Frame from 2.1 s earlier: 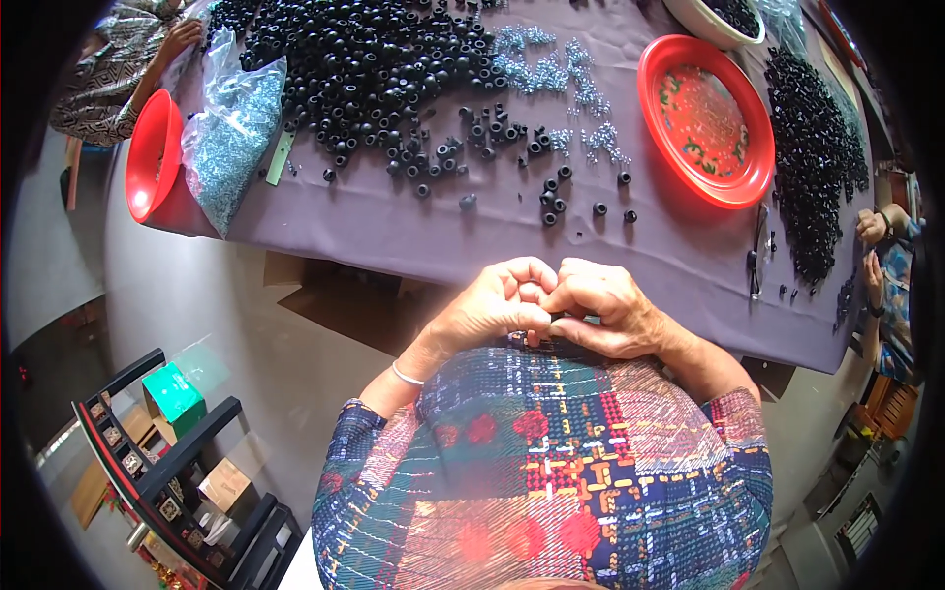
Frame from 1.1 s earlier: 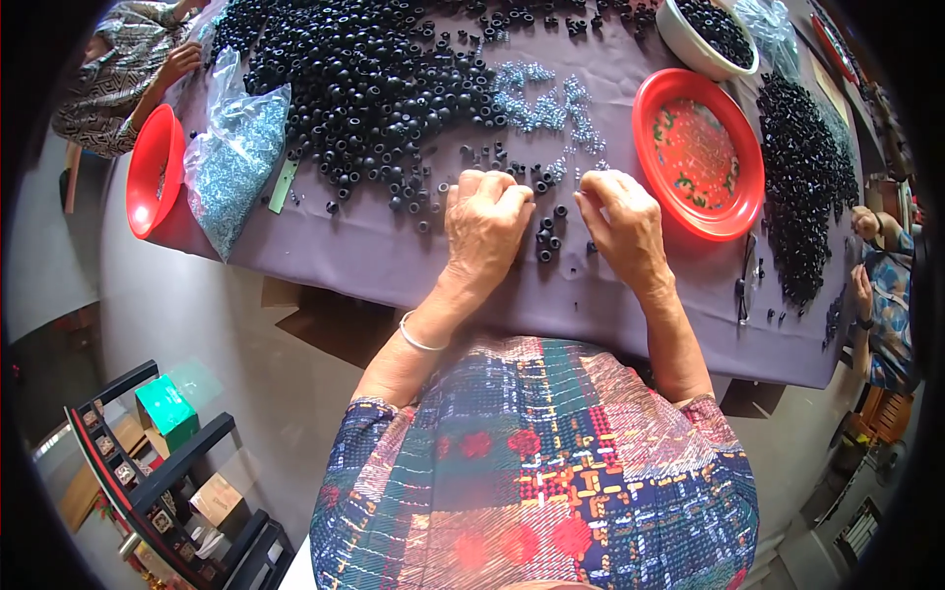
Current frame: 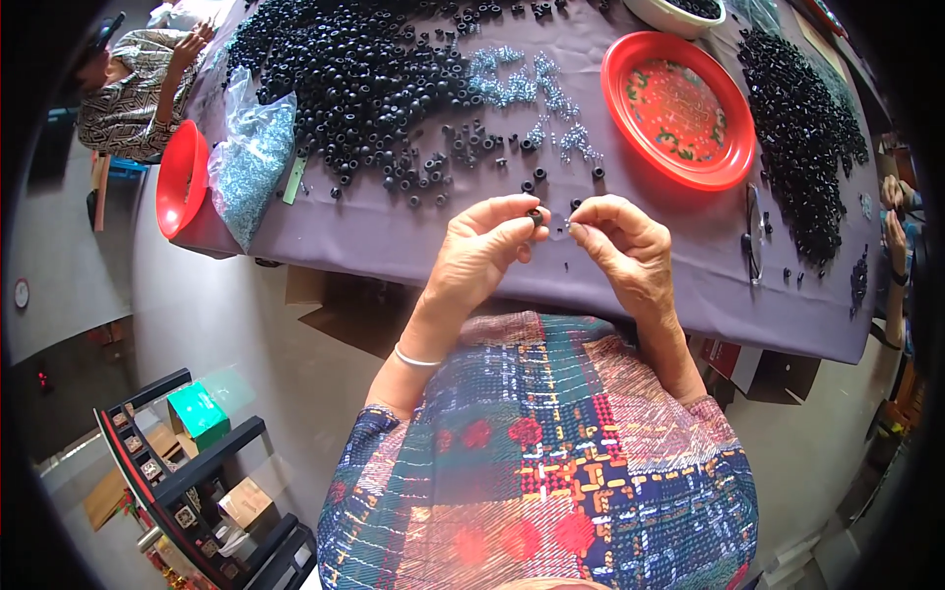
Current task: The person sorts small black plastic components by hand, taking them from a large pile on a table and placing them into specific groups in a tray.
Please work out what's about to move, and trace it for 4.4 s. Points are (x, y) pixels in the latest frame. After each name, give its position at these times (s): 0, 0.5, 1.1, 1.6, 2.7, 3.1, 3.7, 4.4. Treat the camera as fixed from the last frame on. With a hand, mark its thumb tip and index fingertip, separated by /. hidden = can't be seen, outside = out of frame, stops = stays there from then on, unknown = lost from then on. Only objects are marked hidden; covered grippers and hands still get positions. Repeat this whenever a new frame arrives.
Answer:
black plastic cap: (536, 218) (542, 242) (538, 257) (501, 240) (538, 245) (536, 250) (533, 263) (539, 300)
small silver metal insert: (567, 224) (546, 240) hidden hidden hidden hidden hidden hidden
small black plastic pin: hidden hidden hidden hidden (554, 241) (543, 249) (537, 264) hidden
left hand: (524, 225)/(530, 199) (532, 245)/(539, 230) (527, 257)/(537, 243) (482, 241)/(491, 225) (519, 242)/(531, 229) (519, 251)/(531, 237) (521, 260)/(526, 241) (530, 299)/(540, 263)
right hand: (574, 231)/(576, 220) (550, 246)/(553, 240) (538, 266)/(542, 250) (516, 166)/(513, 158) (561, 253)/(561, 233) (553, 256)/(552, 242) (548, 271)/(546, 257) (540, 317)/(532, 289)

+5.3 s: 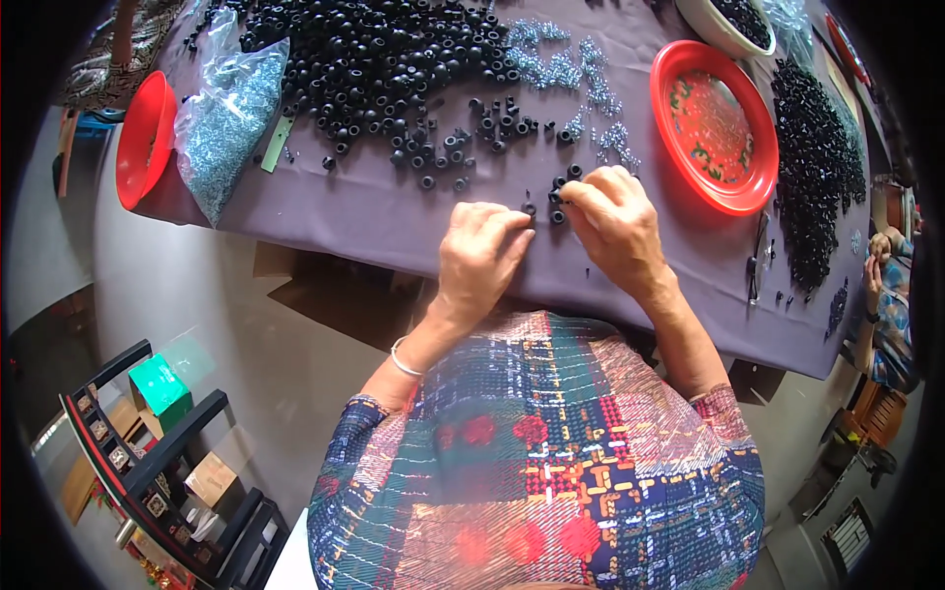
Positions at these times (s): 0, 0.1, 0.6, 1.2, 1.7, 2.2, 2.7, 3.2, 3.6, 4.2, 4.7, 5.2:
small silver metal insert: hidden hidden hidden hidden hidden hidden hidden hidden hidden hidden (610, 206) (580, 216)
left hand: (524, 238)/(524, 222) (525, 237)/(523, 219) (530, 227)/(528, 209) (507, 231)/(500, 221) (507, 240)/(481, 183) (526, 226)/(528, 202) (415, 214)/(411, 190) (418, 208)/(405, 178) (419, 208)/(404, 183) (518, 227)/(518, 204) (554, 187)/(549, 168) (522, 202)/(527, 181)
right hand: (573, 210)/(571, 193) (562, 203)/(559, 187) (523, 185)/(519, 174) (486, 184)/(488, 178) (604, 197)/(601, 186) (590, 226)/(589, 216) (442, 190)/(419, 177) (515, 145)/(495, 110) (622, 203)/(621, 185) (601, 168)/(603, 157) (614, 209)/(619, 200) (593, 226)/(593, 215)

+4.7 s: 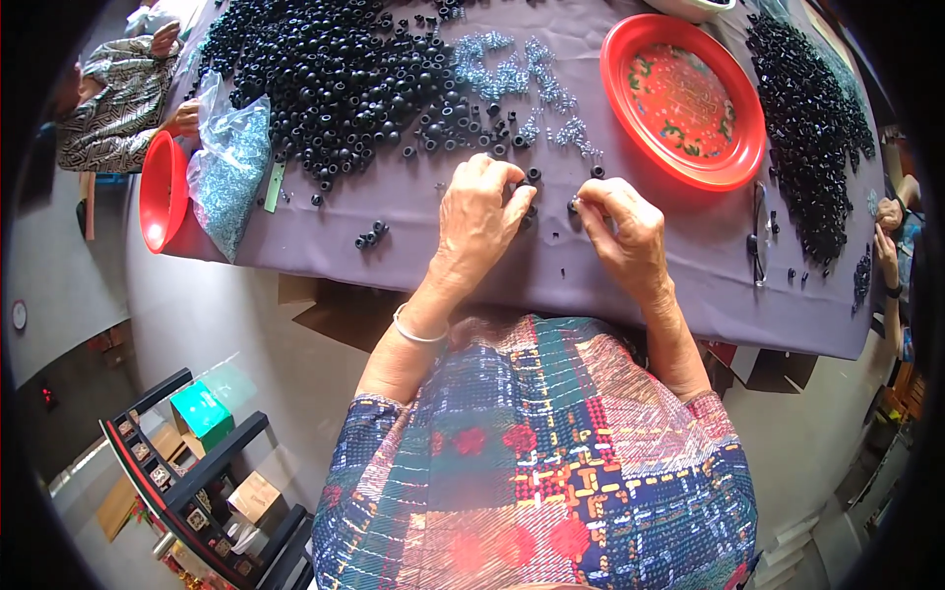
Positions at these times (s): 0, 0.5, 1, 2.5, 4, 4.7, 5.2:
black plastic cap: hidden (496, 208) (515, 223) (511, 275) (509, 239) (538, 250) (533, 258)
small silver metal insert: (576, 201) (540, 217) (519, 220) hidden hidden hidden hidden
small black plastic pin: hidden hidden hidden hidden (535, 234) (551, 252) (554, 251)
left hand: (524, 191)/(515, 174) (481, 212)/(488, 191) (492, 220)/(506, 208) (507, 280)/(516, 271) (493, 235)/(508, 231) (521, 247)/(538, 243) (517, 257)/(538, 250)
right hand: (582, 203)/(584, 193) (555, 225)/(551, 213) (534, 230)/(532, 221) (523, 258)/(514, 244) (541, 240)/(541, 222) (558, 264)/(564, 248) (561, 261)/(552, 238)

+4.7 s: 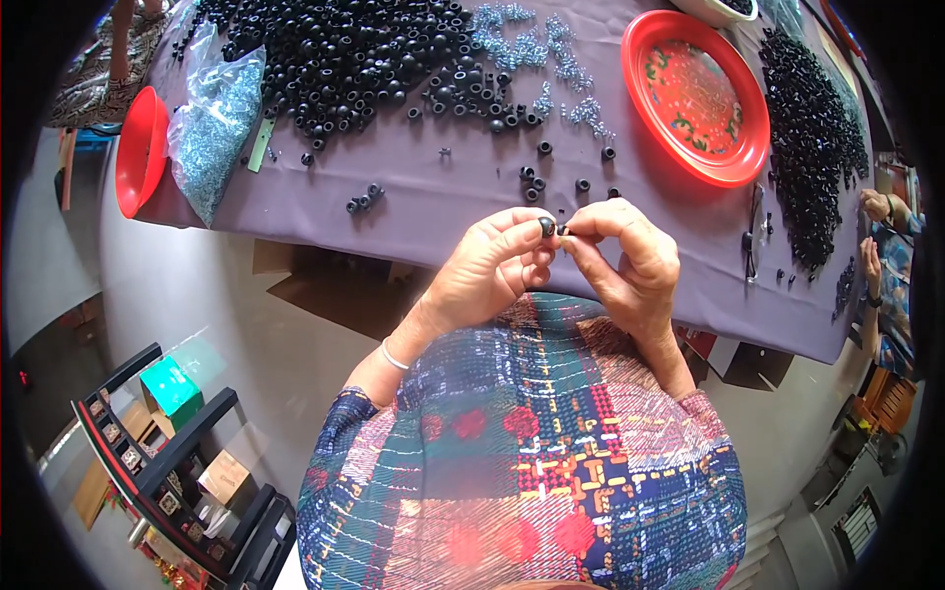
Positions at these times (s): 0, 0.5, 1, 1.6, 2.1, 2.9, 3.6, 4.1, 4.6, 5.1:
black plastic cap: (546, 227) (540, 235) (539, 235) (538, 238) (537, 238) (538, 284) (527, 310) hidden hidden hidden
left hand: (530, 223)/(546, 221) (525, 233)/(544, 227) (523, 230)/(539, 229) (524, 235)/(539, 229) (525, 233)/(537, 229) (534, 283)/(543, 280) (520, 310)/(527, 310) (436, 220)/(425, 214) (423, 186)/(409, 162) (441, 161)/(434, 138)
right hand: (566, 243)/(576, 227) (568, 241)/(563, 216) (578, 243)/(581, 227) (555, 254)/(568, 243) (552, 254)/(562, 242) (542, 308)/(537, 263) (520, 327)/(532, 305) (583, 141)/(581, 126) (564, 134)/(564, 116) (531, 142)/(538, 132)

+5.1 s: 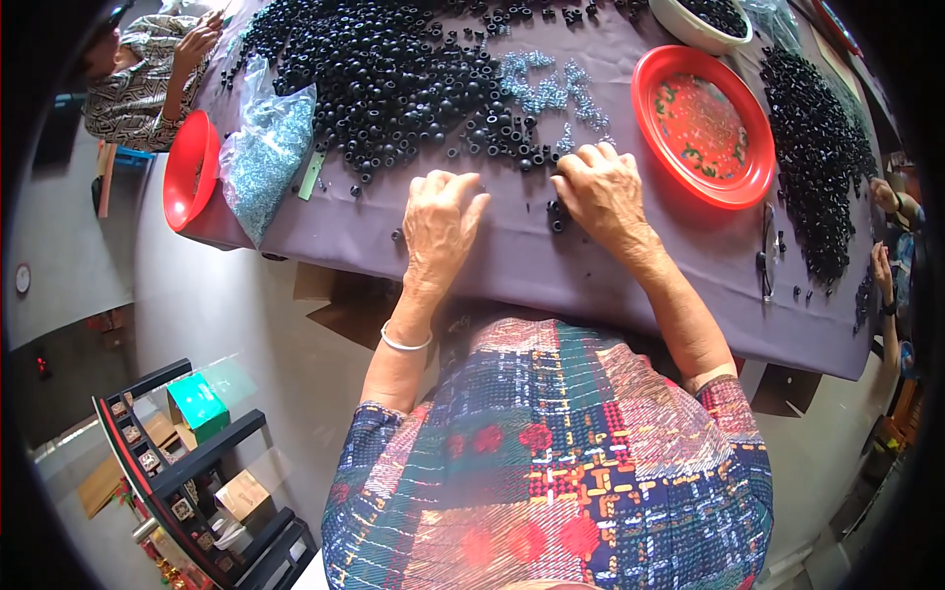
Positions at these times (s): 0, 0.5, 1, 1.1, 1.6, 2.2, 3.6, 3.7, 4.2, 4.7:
black plastic cap: hidden hidden hidden (553, 207) (551, 241) (549, 258) (510, 257) (515, 248) (557, 252) (565, 259)
small silver metal insert: hidden hidden (602, 210) (595, 215) (559, 239) hidden hidden hidden hidden hidden
small black plastic pin: hidden hidden hidden hidden hidden hidden (526, 201) (539, 212) (572, 246) (574, 257)
left hand: (477, 198)/(471, 177) (496, 194)/(489, 182) (553, 216)/(550, 199) (552, 216)/(549, 201) (533, 244)/(543, 225) (535, 261)/(545, 247) (499, 258)/(511, 244) (501, 249)/(514, 237) (539, 249)/(551, 239) (552, 256)/(562, 244)
right hand: (557, 180)/(563, 170) (579, 180)/(576, 170) (606, 218)/(607, 208) (602, 224)/(602, 215) (566, 248)/(567, 238) (556, 268)/(560, 258) (529, 209)/(530, 195) (539, 221)/(539, 207) (579, 258)/(581, 240) (581, 264)/(584, 251)

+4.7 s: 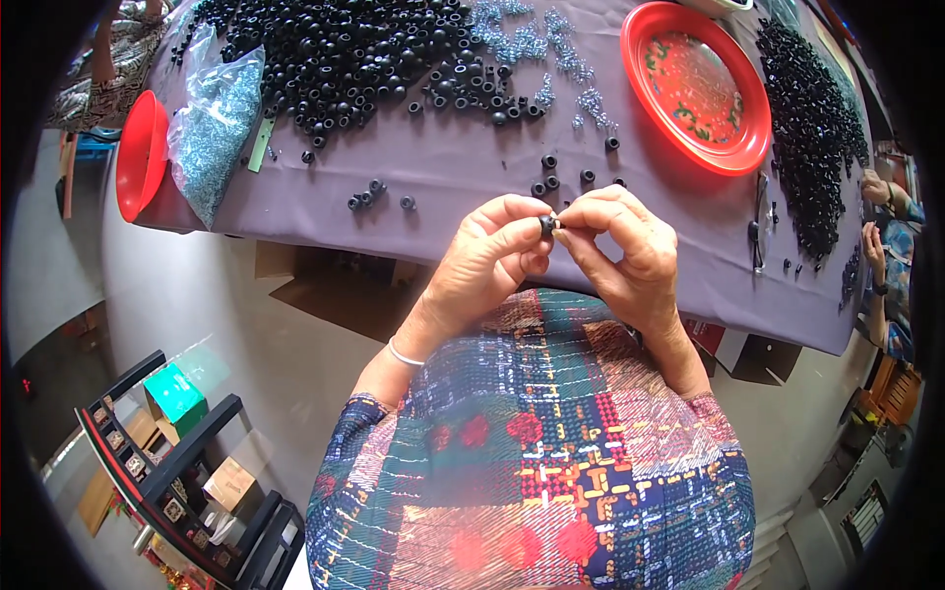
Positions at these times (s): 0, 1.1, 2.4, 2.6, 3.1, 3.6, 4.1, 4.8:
black plastic cap: (546, 224) (551, 282) (419, 211) (402, 203) stops
small silver metal insert: hidden hidden hidden (563, 157) (558, 175) (570, 171) (563, 182) (594, 158)
left hand: (530, 221)/(541, 207) (542, 274)/(547, 238) (440, 188)/(430, 167) (519, 187)/(512, 162) (555, 189)/(552, 174) (566, 181)/(561, 159) (561, 192)/(554, 187) (532, 170)/(534, 153)
right hand: (564, 230)/(569, 216) (560, 302)/(541, 267) (577, 139)/(573, 129) (570, 158)/(567, 152) (564, 181)/(561, 173) (585, 164)/(577, 162) (570, 181)/(568, 176) (598, 164)/(606, 158)

